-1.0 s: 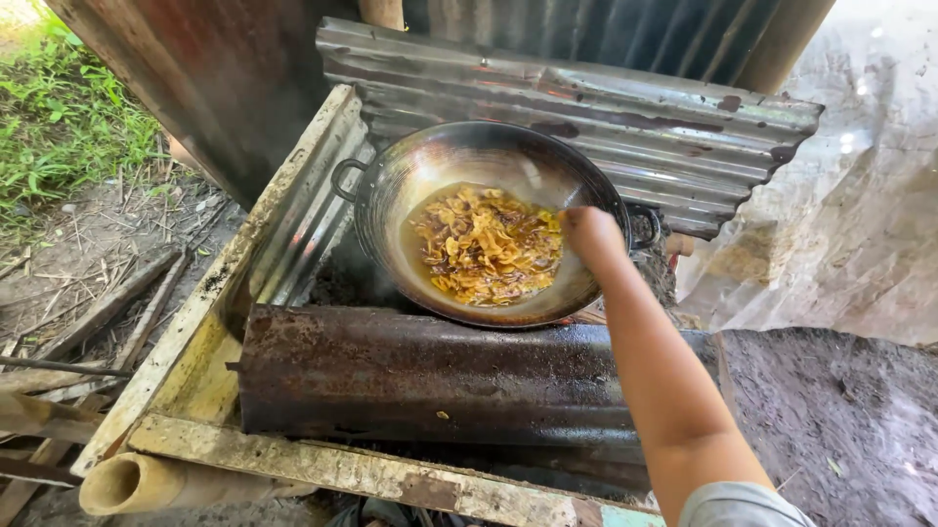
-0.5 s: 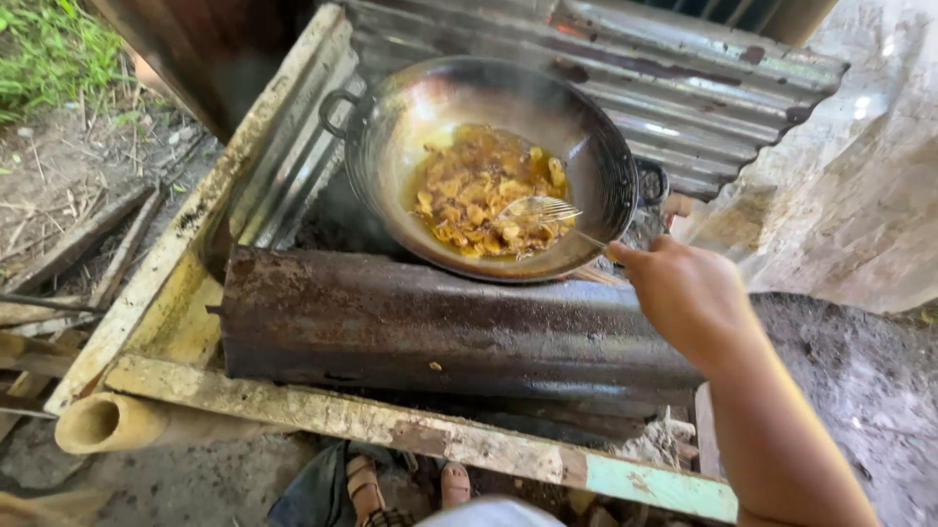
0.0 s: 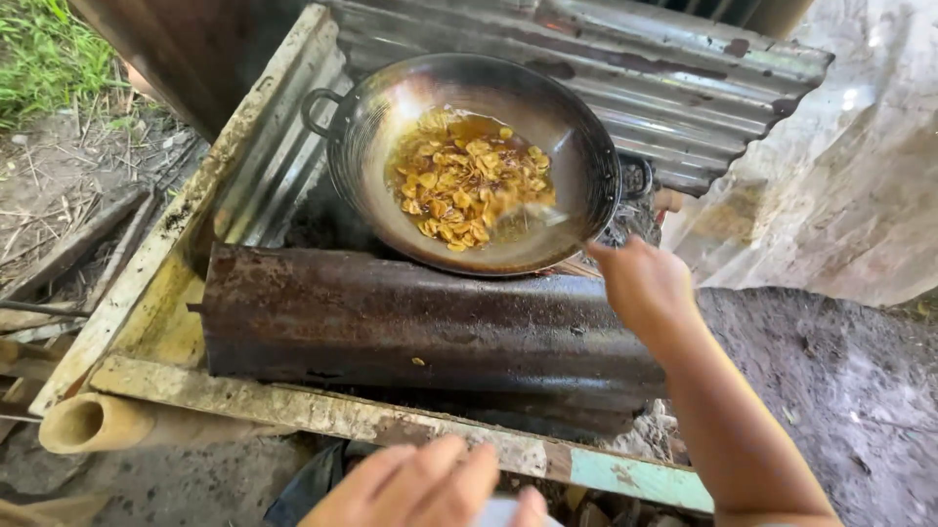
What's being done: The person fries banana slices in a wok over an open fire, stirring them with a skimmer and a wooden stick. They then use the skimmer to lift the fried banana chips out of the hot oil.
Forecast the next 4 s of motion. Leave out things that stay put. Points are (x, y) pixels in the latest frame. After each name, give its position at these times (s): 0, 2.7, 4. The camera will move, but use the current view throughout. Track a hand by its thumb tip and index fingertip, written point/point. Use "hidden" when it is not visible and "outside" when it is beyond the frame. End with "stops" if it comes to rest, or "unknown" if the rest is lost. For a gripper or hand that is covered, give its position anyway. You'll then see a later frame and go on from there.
wire skimmer with orange handle: (551, 227) (483, 175) (555, 171)
batch of golden banana slices: (469, 179) (450, 199) (468, 199)
right hand: (614, 268)/(593, 250) (513, 200)/(508, 201) (568, 196)/(574, 190)

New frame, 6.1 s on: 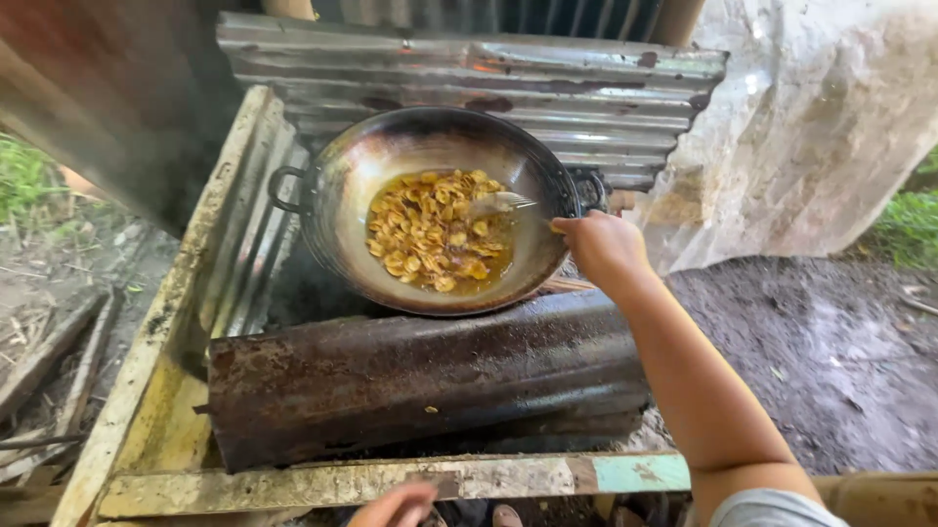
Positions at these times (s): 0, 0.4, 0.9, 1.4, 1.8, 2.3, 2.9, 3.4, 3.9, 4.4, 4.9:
wire skimmer with orange handle: (523, 211) (501, 204) (464, 257) (479, 257) (498, 185) (455, 264) (502, 234) (481, 209) (439, 206) (462, 241) (496, 222)
batch of golden banana slices: (437, 230) (433, 232) (423, 225) (418, 227) (428, 230) (409, 236) (425, 218) (415, 227) (425, 233) (414, 230) (425, 226)
right hand: (576, 233)/(554, 221) (522, 226)/(519, 215) (528, 299)/(505, 268) (538, 292)/(522, 268) (520, 204)/(523, 196) (518, 290)/(502, 269) (559, 268)/(546, 251) (517, 231)/(518, 220) (478, 232)/(472, 219) (529, 280)/(507, 259) (555, 251)/(540, 236)

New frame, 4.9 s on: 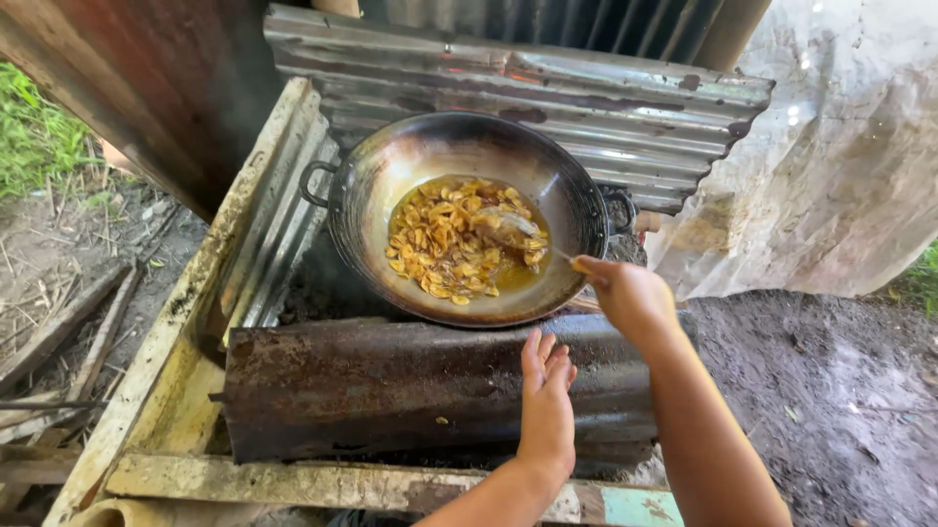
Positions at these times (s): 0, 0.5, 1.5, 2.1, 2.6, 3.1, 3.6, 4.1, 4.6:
wire skimmer with orange handle: (536, 242) (543, 208) (490, 240) (475, 218) (520, 239) (529, 256) (521, 256) (484, 281) (558, 182)
left hand: (559, 359)/(538, 330) (535, 347)/(515, 320) (545, 356)/(527, 332) (526, 367)/(507, 340) (539, 371)/(522, 344) (575, 382)/(563, 353) (583, 399)/(572, 368) (587, 409)/(575, 377) (552, 403)/(539, 371)
right hand: (595, 278)/(581, 261) (576, 245)/(576, 231) (533, 270)/(515, 249) (528, 245)/(518, 229) (596, 265)/(567, 249) (600, 297)/(576, 273) (597, 310)/(577, 285) (554, 330)/(540, 305) (588, 217)/(587, 205)

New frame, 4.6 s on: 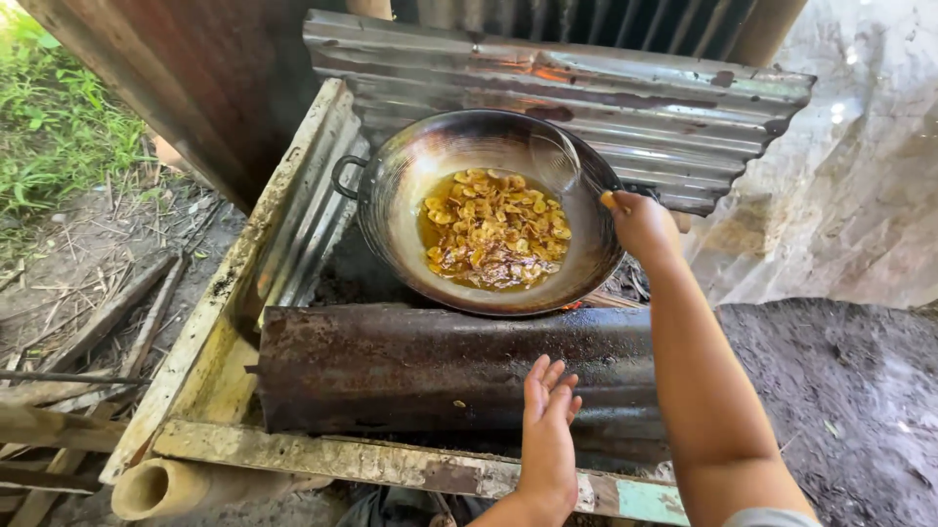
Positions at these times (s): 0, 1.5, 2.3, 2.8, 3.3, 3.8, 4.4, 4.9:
wire skimmer with orange handle: (577, 174) (556, 187) (514, 261) (528, 249) (516, 214) (501, 219) (548, 242) (526, 255)
batch of golden banana slices: (495, 228) (477, 235) (481, 237) (486, 234) (480, 228) (477, 232) (490, 227) (482, 222)
left hand: (561, 389)/(550, 359) (571, 376)/(563, 346) (565, 367)/(562, 343) (558, 368)/(557, 345) (508, 348)/(505, 323) (513, 351)/(511, 327) (566, 364)/(561, 338) (555, 367)/(551, 340)
right hand: (606, 210)/(606, 198) (596, 227)/(596, 210) (576, 311)/(559, 285) (578, 298)/(567, 272) (566, 252)/(544, 226) (551, 255)/(535, 238) (603, 291)/(587, 263) (584, 296)/(572, 272)

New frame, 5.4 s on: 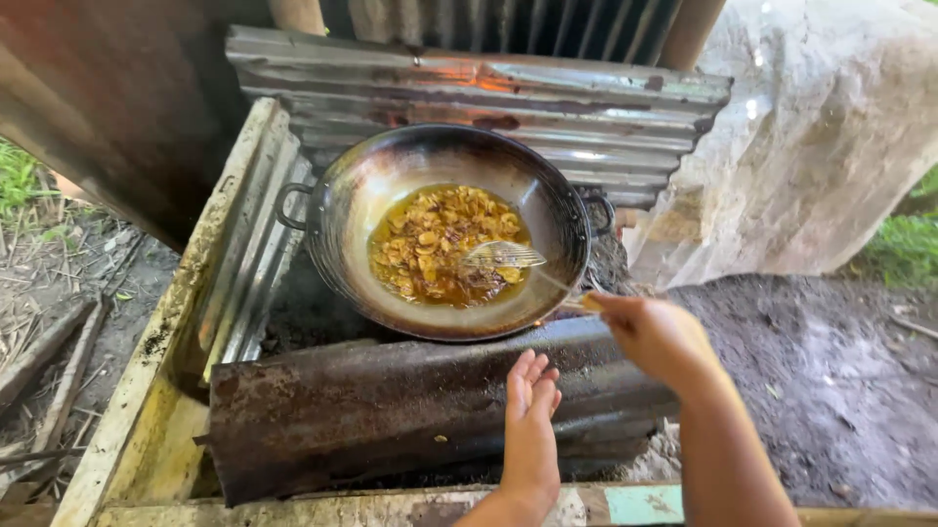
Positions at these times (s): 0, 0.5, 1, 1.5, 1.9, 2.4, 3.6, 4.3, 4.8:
wire skimmer with orange handle: (535, 271) (546, 200) (531, 193) (501, 186) (521, 217) (519, 218) (518, 311) (501, 249) (480, 235)
batch of golden banana slices: (448, 246) (456, 245) (455, 257) (451, 256) (453, 258) (440, 252) (447, 257) (441, 267) (437, 264)
left hand: (547, 382)/(538, 355) (543, 384)/(534, 356) (524, 384)/(514, 355) (529, 383)/(518, 357) (533, 385)/(525, 358) (537, 388)/(530, 356) (534, 400)/(523, 367) (524, 412)/(512, 378) (510, 414)/(498, 379)
right hand: (595, 315)/(581, 294) (578, 238)/(573, 226) (559, 226)/(557, 216) (533, 222)/(534, 211) (554, 249)/(551, 234) (552, 251)/(551, 239) (586, 347)/(567, 323) (534, 274)/(535, 261) (505, 258)/(505, 246)

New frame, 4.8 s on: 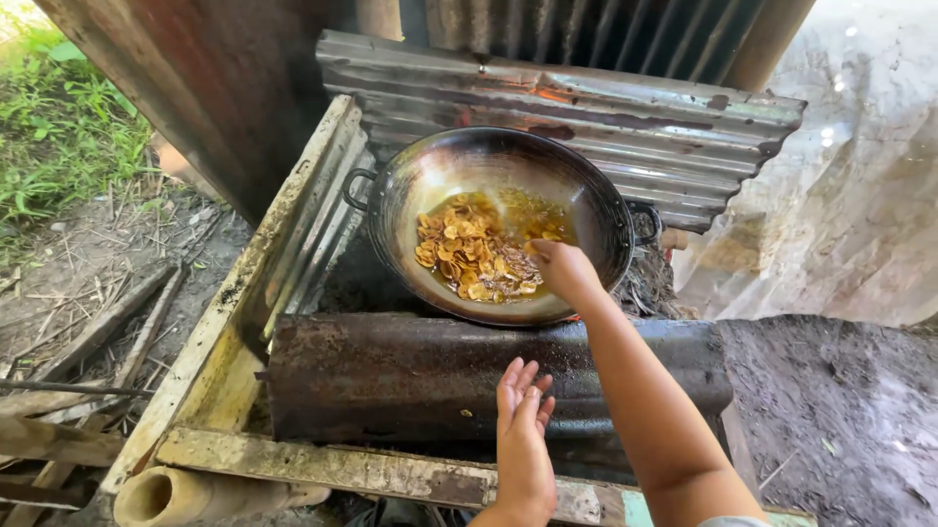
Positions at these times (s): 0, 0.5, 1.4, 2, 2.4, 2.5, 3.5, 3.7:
wire skimmer with orange handle: (520, 228) (516, 268) (572, 312) (574, 235) (516, 257) (514, 259) (530, 207) (505, 237)
batch of golden banana slices: (476, 252) (483, 250) (495, 240) (486, 237) (489, 245) (492, 251) (483, 247) (479, 251)
left hand: (530, 393)/(522, 361) (553, 396)/(548, 365) (550, 398)/(545, 366) (545, 394)/(540, 360) (545, 388)/(539, 358) (546, 388)/(542, 358) (516, 387)/(515, 360) (520, 385)/(520, 358)
right hand: (542, 252)/(543, 242) (565, 310)/(550, 288) (632, 353)/(613, 326) (596, 255)/(597, 248) (570, 296)/(558, 276) (564, 293)/(554, 275) (552, 234)/(553, 224) (544, 273)/(535, 256)

